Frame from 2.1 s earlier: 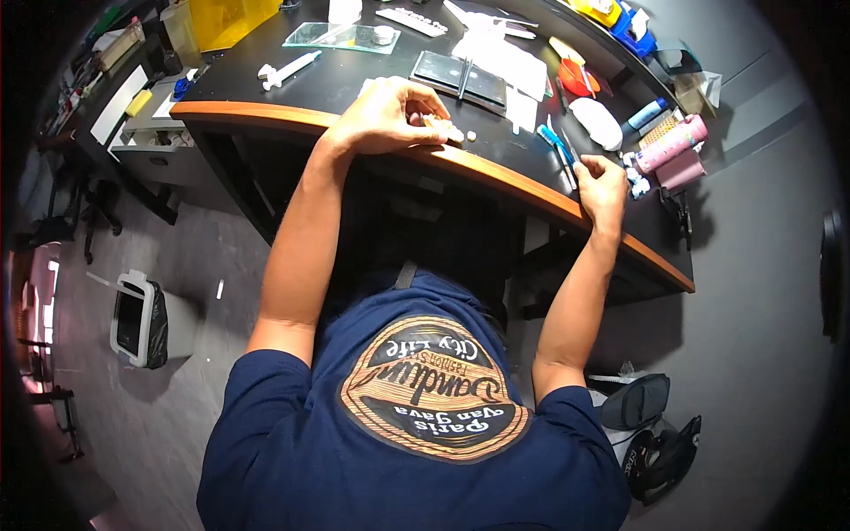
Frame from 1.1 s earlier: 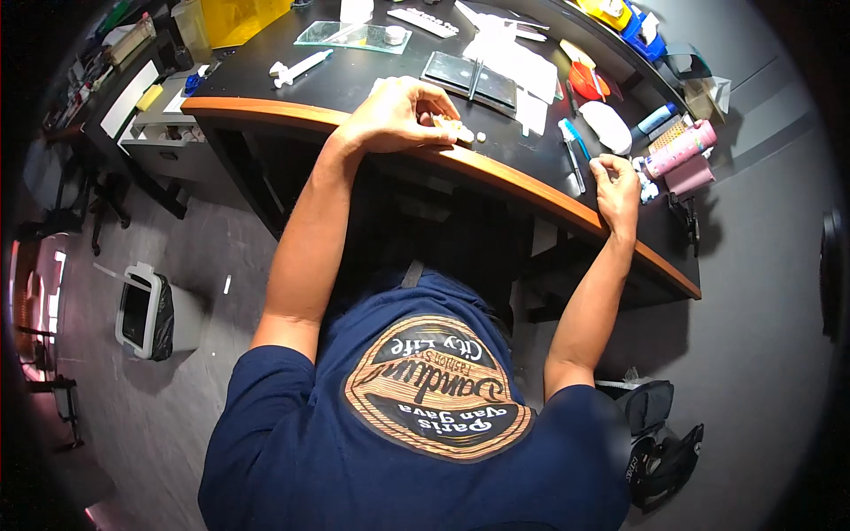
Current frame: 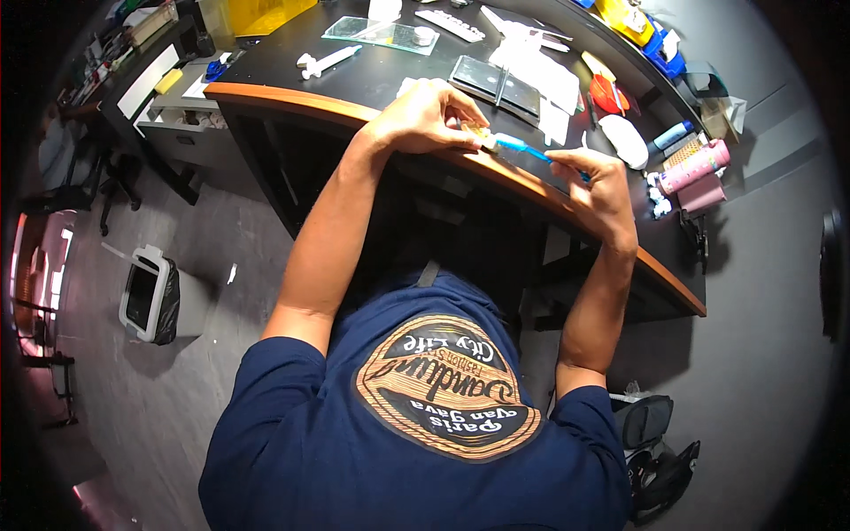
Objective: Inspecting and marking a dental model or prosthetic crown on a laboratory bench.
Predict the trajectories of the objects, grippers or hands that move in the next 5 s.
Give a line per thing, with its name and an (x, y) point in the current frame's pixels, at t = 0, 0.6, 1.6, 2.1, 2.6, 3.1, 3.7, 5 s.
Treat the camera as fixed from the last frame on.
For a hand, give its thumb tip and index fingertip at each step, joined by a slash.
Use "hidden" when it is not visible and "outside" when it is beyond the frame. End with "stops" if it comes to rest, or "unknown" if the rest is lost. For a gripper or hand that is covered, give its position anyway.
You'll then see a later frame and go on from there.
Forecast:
blue toothbrush: (538, 154) (526, 155) (534, 166) (532, 167) (531, 155) (533, 151) (508, 146) (539, 150)
right hand: (553, 168)/(544, 150) (546, 166)/(539, 150) (552, 174)/(545, 164) (549, 174)/(543, 159) (553, 168)/(545, 154) (557, 163)/(544, 145) (542, 145)/(524, 132) (548, 156)/(548, 146)

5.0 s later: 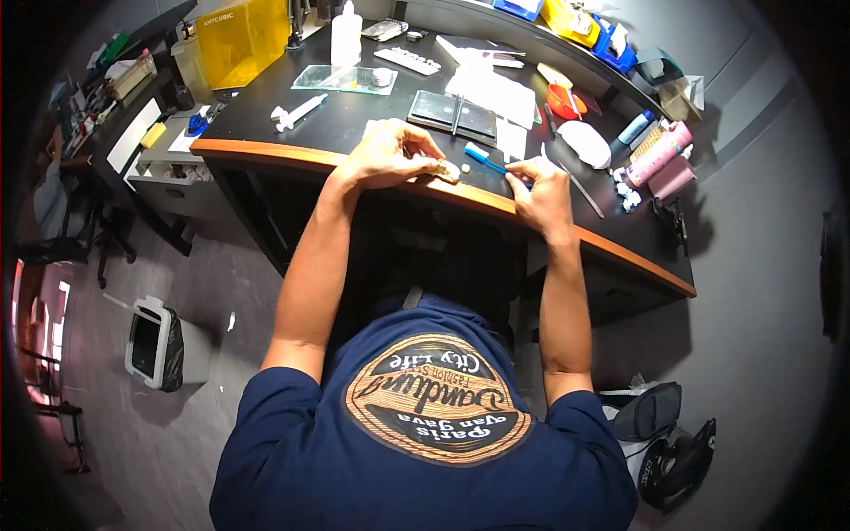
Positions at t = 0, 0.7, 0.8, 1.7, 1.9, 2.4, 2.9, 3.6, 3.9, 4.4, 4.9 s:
blue toothbrush: (499, 169) (503, 172) (519, 178) stops
flat-handled metal scalpel: (580, 189) (580, 189) (582, 189) (590, 190) (617, 194) (625, 193) (514, 170) (513, 177) stops
right hand: (510, 173)/(509, 164) (529, 165)/(531, 160) (567, 164)/(568, 161) (585, 185)/(589, 186) (606, 185)/(610, 181) (626, 188)/(632, 174) (491, 139)/(482, 131) (471, 170)/(474, 162) stops

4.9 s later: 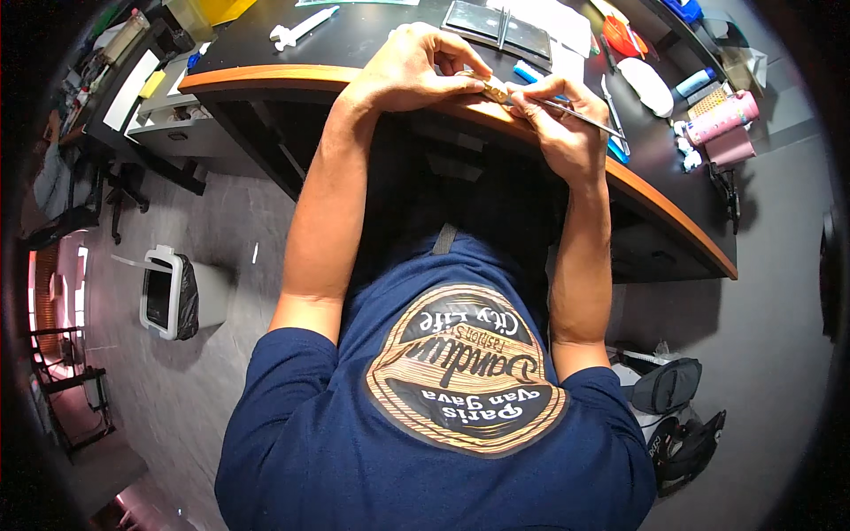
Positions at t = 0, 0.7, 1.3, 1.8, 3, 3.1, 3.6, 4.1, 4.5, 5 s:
flat-handled metal scalpel: (572, 113) (569, 114) (575, 114) (571, 114) (548, 114) stops
right hand: (521, 94)/(526, 90) (518, 96)/(522, 91) (515, 92)/(523, 90) (517, 93)/(523, 89) (506, 97)/(514, 97) stops

